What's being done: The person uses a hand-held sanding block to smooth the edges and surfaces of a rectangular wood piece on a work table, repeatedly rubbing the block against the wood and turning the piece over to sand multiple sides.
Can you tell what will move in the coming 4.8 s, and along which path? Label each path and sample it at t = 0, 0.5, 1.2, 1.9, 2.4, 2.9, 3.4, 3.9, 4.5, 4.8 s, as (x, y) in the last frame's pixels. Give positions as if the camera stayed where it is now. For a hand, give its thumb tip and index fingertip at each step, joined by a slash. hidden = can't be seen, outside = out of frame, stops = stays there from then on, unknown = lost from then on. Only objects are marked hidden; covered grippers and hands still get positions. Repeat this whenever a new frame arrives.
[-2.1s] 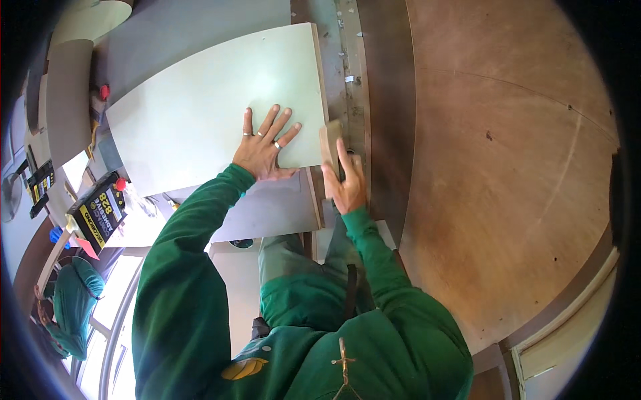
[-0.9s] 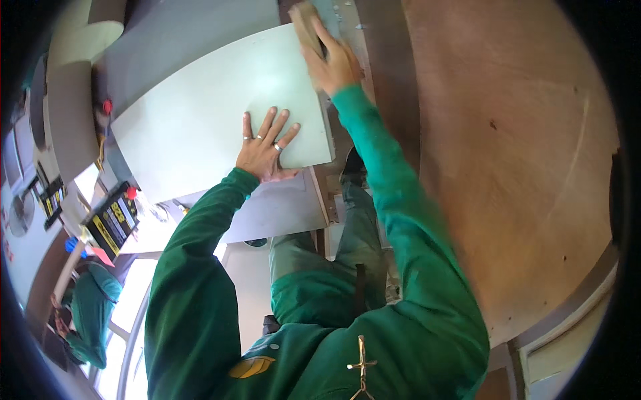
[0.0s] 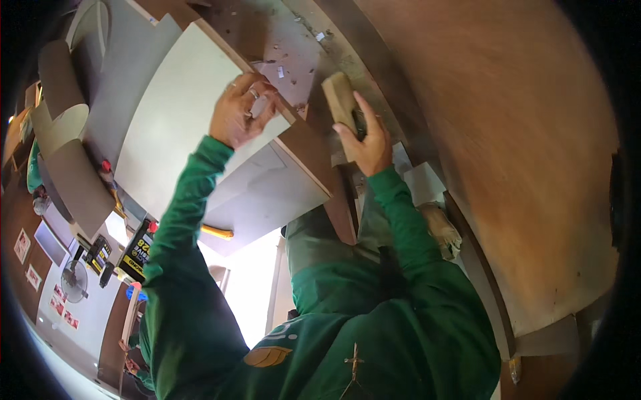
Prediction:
wooden hand plane: (346, 110) (331, 128) (332, 145) (338, 102) (296, 112) (265, 83) (249, 56) (262, 72) (287, 114) (246, 56)
left hand: (272, 100)/(272, 87) (290, 92)/(338, 92) (305, 106)/(342, 116) (309, 100)/(315, 94) (212, 76)/(205, 62) (186, 35)/(184, 32) stops
right hand: (337, 127)/(357, 93) (355, 145)/(343, 132) (402, 128)/(400, 104) (342, 134)/(348, 102) (296, 140)/(311, 106) (270, 113)/(282, 75) (252, 91)/(267, 55) (264, 107)/(278, 69) (279, 138)/(292, 100) (252, 96)/(267, 57)

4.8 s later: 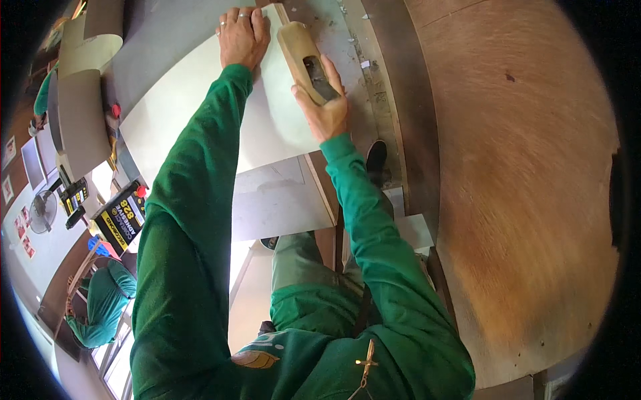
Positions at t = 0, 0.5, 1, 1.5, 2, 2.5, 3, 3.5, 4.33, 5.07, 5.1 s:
wooden hand plane: (307, 63) outside (250, 19) outside (366, 174) (357, 180) (330, 132) (302, 16) (376, 194) (142, 298) (143, 296)
left hand: (259, 14)/(255, 10) (255, 13)/(255, 11) (252, 17)/(255, 15) (259, 20)/(258, 16) (283, 41)/(281, 33) (247, 22)/(242, 18) (248, 17)/(242, 16) (249, 17)/(244, 15) (310, 101)/(312, 94) (207, 206)/(223, 197) (203, 210)/(218, 201)
right hand: (299, 105)/(326, 72) (288, 76)/(315, 44) (299, 110)/(324, 77) (314, 79)/(338, 58) (338, 167)/(366, 137) (312, 147)/(337, 115) (304, 134)/(331, 100) (279, 38)/(307, 12) (384, 174)/(398, 156) (280, 205)/(275, 177) (274, 200)/(269, 175)

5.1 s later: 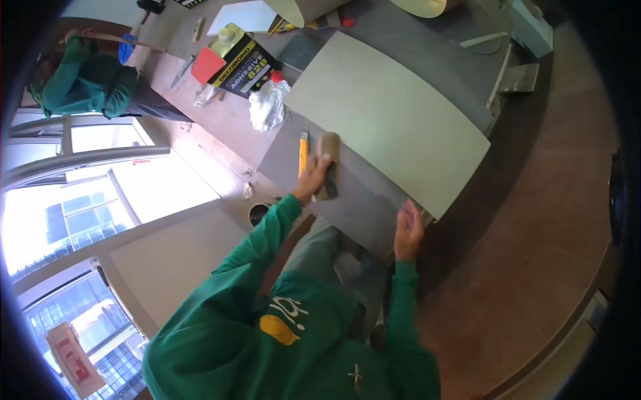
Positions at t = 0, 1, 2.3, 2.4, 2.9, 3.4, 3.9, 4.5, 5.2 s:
wooden hand plane: (327, 166) (282, 138) (170, 157) (170, 157) hidden hidden hidden hidden hidden
left hand: (330, 157)/(329, 162) (271, 138)/(274, 139) (200, 193)/(202, 187) (193, 199)/(192, 193) (188, 223)/(187, 222) (170, 192)/(171, 192) (154, 195)/(157, 195) (125, 177)/(128, 180) (113, 122)/(115, 122)
right hand: (394, 214)/(404, 199) (446, 203)/(453, 203) (277, 111)/(279, 104) (212, 108)/(212, 105) (145, 129)/(146, 125) (120, 137)/(120, 135) (94, 142)/(93, 140) (113, 94)/(115, 91) (123, 69)/(125, 68)

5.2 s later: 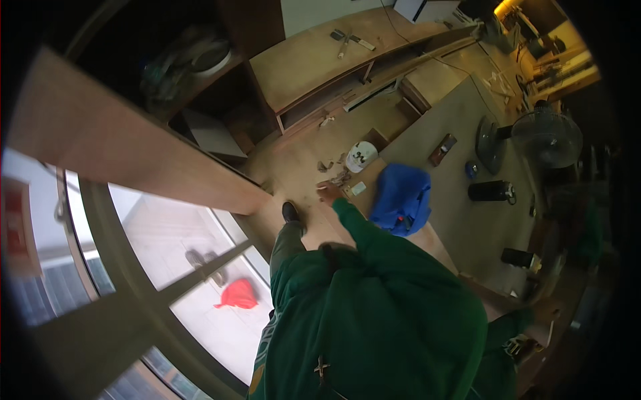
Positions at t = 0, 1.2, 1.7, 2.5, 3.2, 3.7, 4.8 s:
long metal file with pale handle: (355, 39) (355, 39) (344, 37) (319, 108) (343, 229) (361, 343) outside
wide flat blade with taped handle: (343, 49) (358, 37) (362, 45) (337, 118) (346, 286) (348, 364) outside
left hand: (269, 295)/(266, 290) (329, 72)/(325, 73) (334, 63)/(329, 61) (299, 113)/(295, 113) (325, 213)/(324, 204) (354, 319)/(357, 312) (409, 398)/(409, 389)
right hand: (316, 190)/(317, 186) (361, 50)/(363, 43) (359, 55)/(362, 56) (329, 126)/(337, 130) (333, 279)/(333, 277) (349, 358)/(346, 349) outside

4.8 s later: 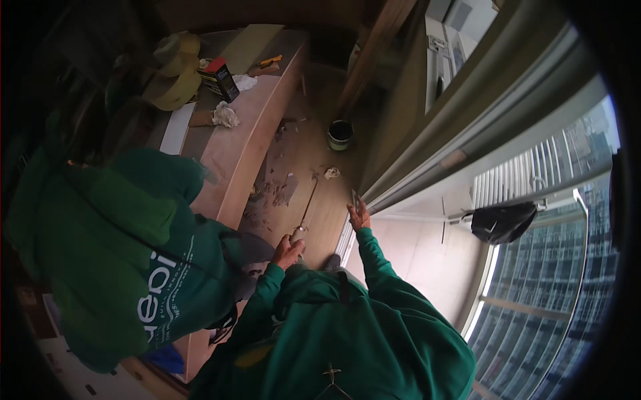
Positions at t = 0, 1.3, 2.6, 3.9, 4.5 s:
long metal file with pale handle: (306, 212) (280, 59) (275, 67) (273, 61) (273, 61)
wide flat blade with taped handle: (356, 201) (314, 47) (283, 29) stops
left hand: (299, 241)/(292, 242) (284, 66)/(276, 69) (272, 65)/(266, 64) (236, 31)/(234, 34) (236, 31)/(233, 35)
right hand: (343, 206)/(353, 196) (312, 51)/(313, 52) (279, 29)/(279, 31) stops

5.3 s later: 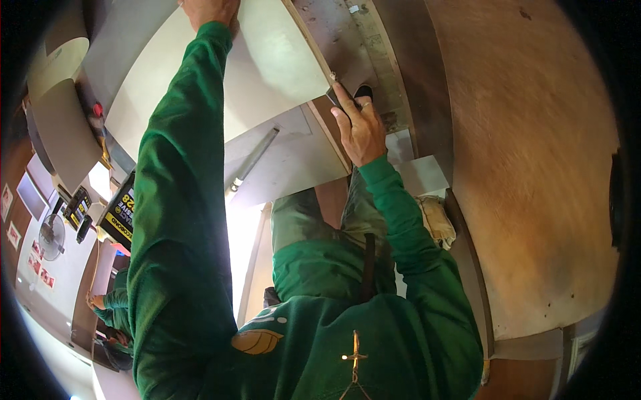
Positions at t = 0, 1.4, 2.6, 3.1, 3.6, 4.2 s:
wooden hand plane: (192, 202) (192, 202) (192, 202) (192, 202) (199, 198) (279, 174)
wide flat blade with taped handle: (338, 100) (335, 87) (292, 160) (265, 180) (278, 178) hidden
left hand: outside outside outside (187, 207)/(182, 207) (207, 203)/(197, 200) (263, 171)/(262, 137)
right hand: (336, 111)/(336, 87) (327, 98)/(334, 73) (300, 165)/(296, 139) (272, 169)/(259, 156) (219, 196)/(199, 193) (288, 204)/(282, 161)

